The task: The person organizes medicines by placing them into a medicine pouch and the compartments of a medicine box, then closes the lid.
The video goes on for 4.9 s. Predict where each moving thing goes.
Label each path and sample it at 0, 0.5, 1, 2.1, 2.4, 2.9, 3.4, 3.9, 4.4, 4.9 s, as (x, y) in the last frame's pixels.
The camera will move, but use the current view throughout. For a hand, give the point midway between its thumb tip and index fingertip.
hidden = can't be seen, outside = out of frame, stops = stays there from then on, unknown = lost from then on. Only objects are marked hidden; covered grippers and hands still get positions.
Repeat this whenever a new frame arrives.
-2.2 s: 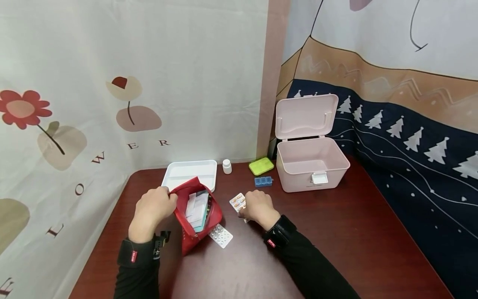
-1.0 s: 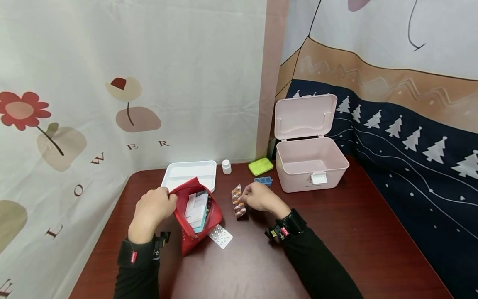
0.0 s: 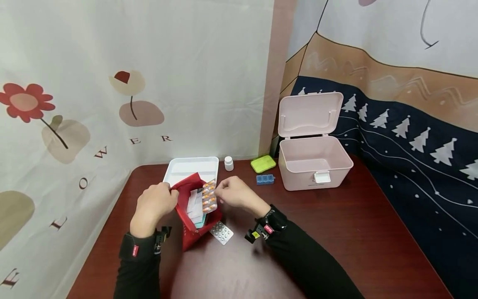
blister pack of orange capsules: (209, 197) (194, 202) (195, 202) (197, 206) stops
silver blister pack of small pills: (221, 233) (221, 233) (221, 233) (221, 233) (221, 233) (221, 233) (222, 230) (239, 215) (245, 212) (244, 209)
right hand: (218, 196) (205, 200) (203, 196) (215, 193) (229, 200) (231, 222) (229, 234) (244, 219) (251, 211) (249, 208)

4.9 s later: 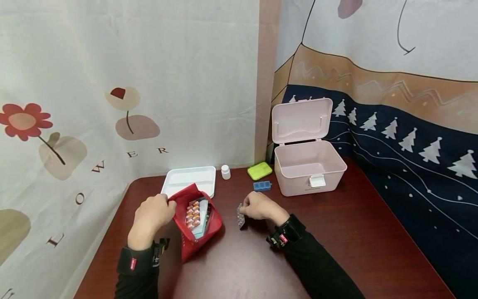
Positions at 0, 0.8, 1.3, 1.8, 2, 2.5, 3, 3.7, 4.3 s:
red zippered medicine pouch: (196, 222) (196, 221) (194, 222) (193, 223) (193, 223) (196, 222) (197, 222) (202, 214) (229, 203)
silver blister pack of small pills: (241, 216) (210, 209) (194, 215) (191, 220) stops
left hand: (170, 207) (170, 205) (169, 206) (170, 206) (170, 205) (169, 205) (171, 205) (182, 203) (213, 199)
right hand: (246, 214) (219, 209) (201, 216) (193, 223) (198, 214) (219, 214) (225, 223) (226, 212) (249, 196)

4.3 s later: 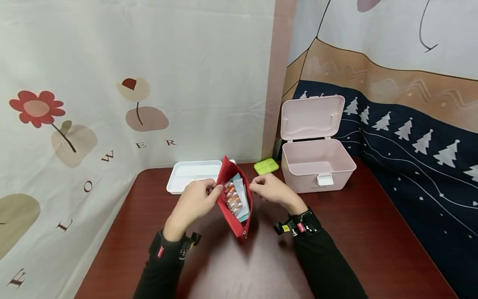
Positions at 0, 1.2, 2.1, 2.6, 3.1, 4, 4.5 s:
red zippered medicine pouch: (235, 198) (255, 198) stops
left hand: (219, 193) (246, 193) (252, 221) (254, 221) (257, 224) (254, 227) (252, 227)
right hand: (255, 192) (269, 189) (268, 190) (271, 215) (267, 229) (265, 224) (270, 221)

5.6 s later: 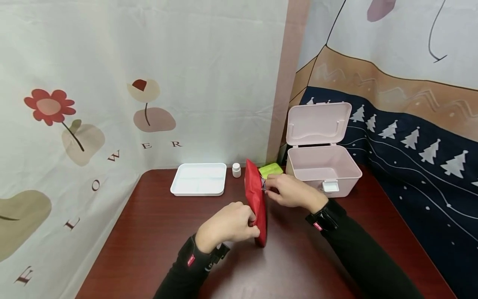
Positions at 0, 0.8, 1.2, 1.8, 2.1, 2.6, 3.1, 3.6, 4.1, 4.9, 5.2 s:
left hand: (250, 233) (250, 226) (249, 222) (246, 223) (243, 222) (240, 223) (238, 223) (223, 215) (209, 201) (228, 202) (229, 212)
right hand: (270, 195) (268, 193) (271, 193) (273, 185) (273, 176) (276, 168) (263, 164) (263, 167) (282, 186) (290, 208) (291, 211)

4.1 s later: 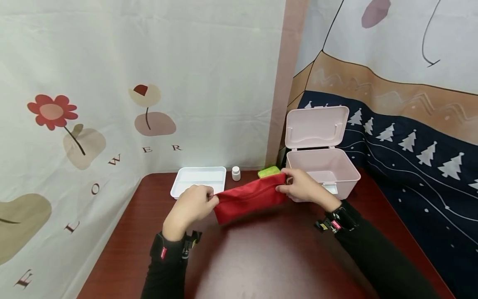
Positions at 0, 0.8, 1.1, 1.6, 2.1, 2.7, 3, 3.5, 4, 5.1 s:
red zippered medicine pouch: (251, 199) (258, 203) (259, 202) (272, 191) (314, 159) (324, 164) (323, 164) (318, 164) (316, 165) (316, 176)
left hand: (209, 203) (228, 204) (228, 215) (242, 203) (279, 172) (295, 170) (293, 167) (312, 169) (312, 172) (312, 180)
right hand: (280, 188) (290, 211) (290, 214) (308, 201) (349, 153) (358, 157) (356, 154) (328, 163) (325, 165) (318, 179)

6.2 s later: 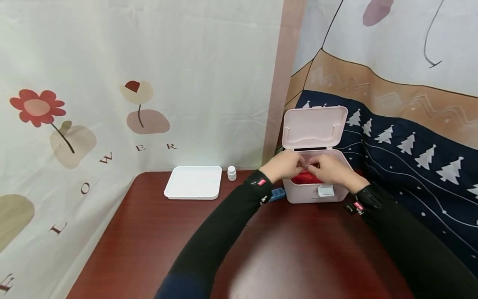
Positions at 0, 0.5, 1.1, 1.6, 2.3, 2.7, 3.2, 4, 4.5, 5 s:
white compartment tray: (193, 183) (193, 183) (193, 183) (193, 183) (193, 183) (194, 186) (200, 195) (240, 210) (242, 216) (242, 217)
left hand: (302, 171) (245, 173) (199, 182) (182, 183) (164, 191) (166, 194) (170, 207) (207, 221) (210, 226) (210, 212)
right hand: (310, 172) (268, 188) (236, 200) (220, 198) (218, 196) (222, 198) (232, 206) (277, 227) (280, 234) (280, 235)

